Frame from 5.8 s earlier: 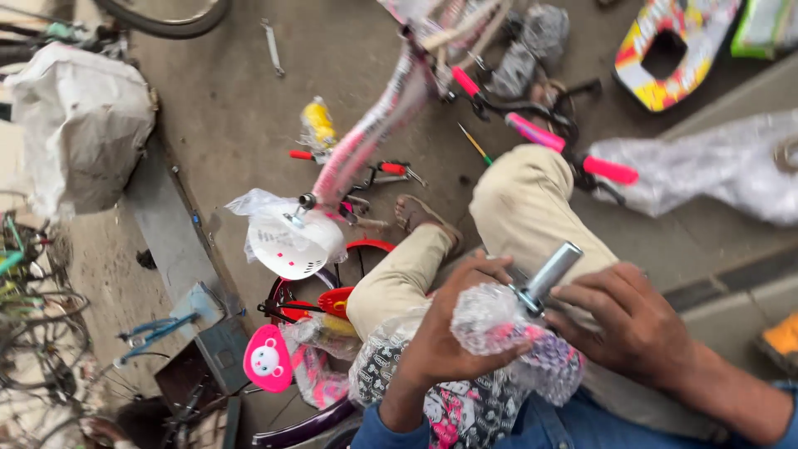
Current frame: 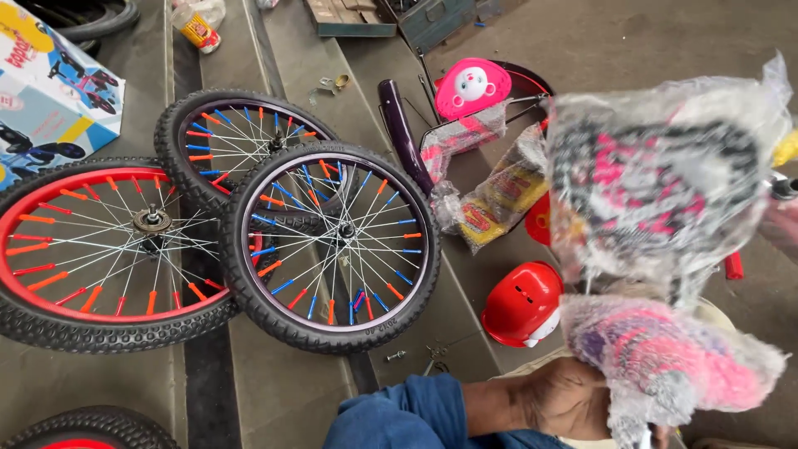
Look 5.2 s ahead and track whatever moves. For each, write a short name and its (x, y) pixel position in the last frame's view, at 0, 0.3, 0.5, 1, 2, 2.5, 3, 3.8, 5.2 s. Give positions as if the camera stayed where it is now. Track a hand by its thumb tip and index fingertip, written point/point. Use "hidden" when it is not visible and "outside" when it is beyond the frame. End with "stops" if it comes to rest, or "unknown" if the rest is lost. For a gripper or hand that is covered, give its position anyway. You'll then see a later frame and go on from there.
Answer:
bubble-wrapped pink saddle with seat post and backrest: (661, 349) (684, 371) (670, 358) (662, 356) (679, 370) (674, 344) (680, 349) (673, 359) (672, 352)
small metal nut: hidden hidden hidden outside hidden hidden (700, 414) hidden hidden
left hand: (614, 385)/(643, 393) (626, 400)/(659, 410) (627, 390)/(645, 405) (642, 360)/(679, 389) (660, 358)/(700, 383) (643, 351)/(675, 373) (653, 350)/(686, 376) (651, 353)/(693, 390) (640, 343)/(690, 382)

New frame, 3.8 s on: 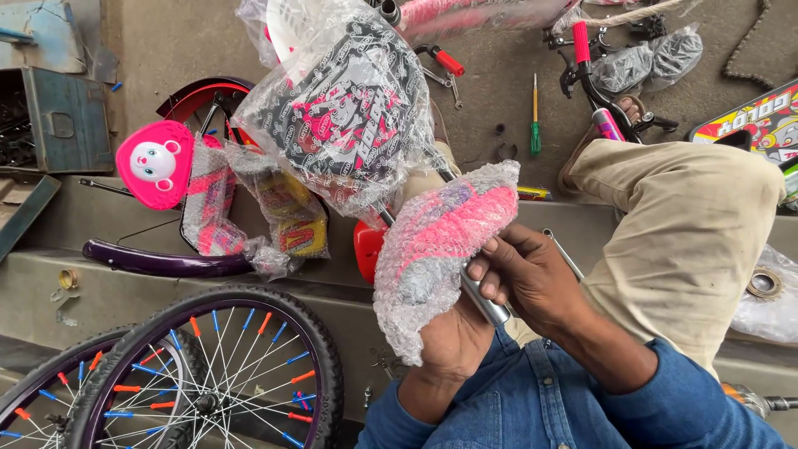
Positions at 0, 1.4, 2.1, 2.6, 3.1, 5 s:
right hand: (492, 242)/(479, 250) (490, 240)/(483, 235) (483, 249)/(474, 257) (496, 241)/(477, 241) (486, 243)/(474, 241) (471, 243)/(464, 242)

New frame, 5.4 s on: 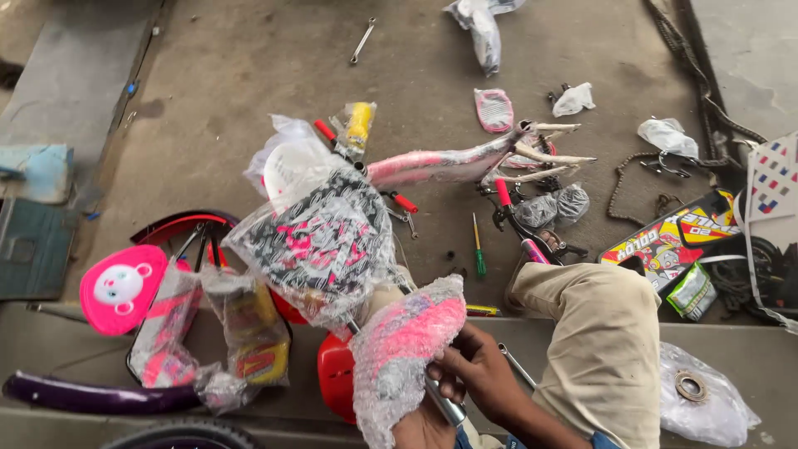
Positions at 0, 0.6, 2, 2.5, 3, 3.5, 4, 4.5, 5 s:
bubble-wrapped pink saddle with seat post and backrest: (408, 343) (415, 340) hidden hidden (416, 334) (421, 337) (424, 327) (422, 320) (407, 326)
left hand: (388, 431)/(425, 412) (394, 365)/(431, 347) unknown
right hand: (443, 347)/(440, 346) (449, 348)/(441, 349) (466, 329)/(449, 342) (468, 339)/(447, 335) (469, 341)/(447, 338) (455, 341)/(448, 338) (458, 335)/(452, 336) (454, 328)/(451, 338) (441, 322)/(424, 290)

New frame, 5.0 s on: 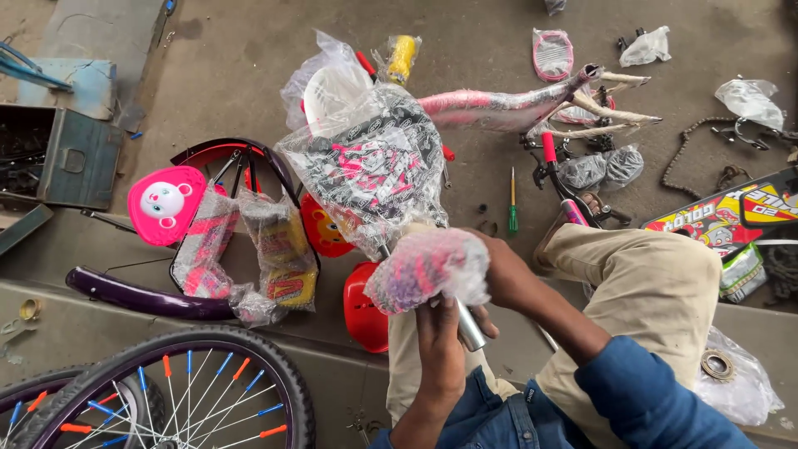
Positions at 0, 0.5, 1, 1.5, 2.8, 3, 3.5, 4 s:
bubble-wrapped pink saddle with seat post and backrest: (428, 268) (423, 288) (426, 267) (423, 264) (423, 280) (355, 270) (370, 254) (389, 234)
silver wrench: (549, 339) (549, 339) (549, 339) (549, 339) (549, 339) (549, 339) (535, 327) (461, 254)
left hand: (450, 300)/(455, 284) (425, 312)/(452, 282) (426, 299)/(450, 298) (420, 294)/(453, 283) (421, 310)/(452, 301) (370, 289)/(397, 290) (369, 279)/(404, 290) (395, 260)/(415, 272)
right hand: (463, 268)/(449, 234) (462, 279)/(435, 245) (474, 269)/(452, 229) (468, 286)/(443, 250) (475, 292)/(461, 291) (521, 262)/(524, 259) (532, 323)/(536, 319) (449, 249)/(447, 233)

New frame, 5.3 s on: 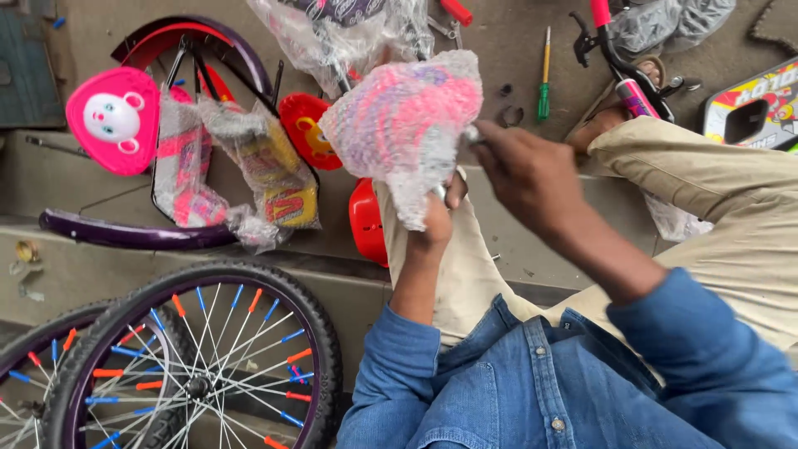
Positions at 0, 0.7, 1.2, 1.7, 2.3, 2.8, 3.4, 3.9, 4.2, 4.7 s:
bubble-wrapped pink saddle with seat post and backrest: (405, 122) (429, 128) (419, 119) (418, 120) (413, 119) (422, 119) (390, 114) (391, 122) stops
silver wrench: (496, 152) (603, 218) (565, 231) (530, 244) (520, 248) (513, 251) (503, 217) (471, 166) (459, 161) (495, 183)
left hand: (418, 165)/(443, 174) (416, 158)/(437, 164) (422, 158)/(442, 163) (462, 168)/(443, 139) (422, 153)/(444, 157) (457, 159)/(442, 133) (400, 158)/(427, 174) (395, 154)/(426, 160) (395, 155)/(427, 166) (410, 165)/(428, 177)
right hand: (478, 151)/(479, 126) (503, 160)/(510, 179) (474, 148)/(479, 133) (491, 161)/(487, 147) (468, 157)/(476, 153) (494, 175)/(496, 161) (502, 215)/(494, 237) (464, 167)/(459, 168) (453, 141)/(434, 147) (511, 209)/(496, 185)

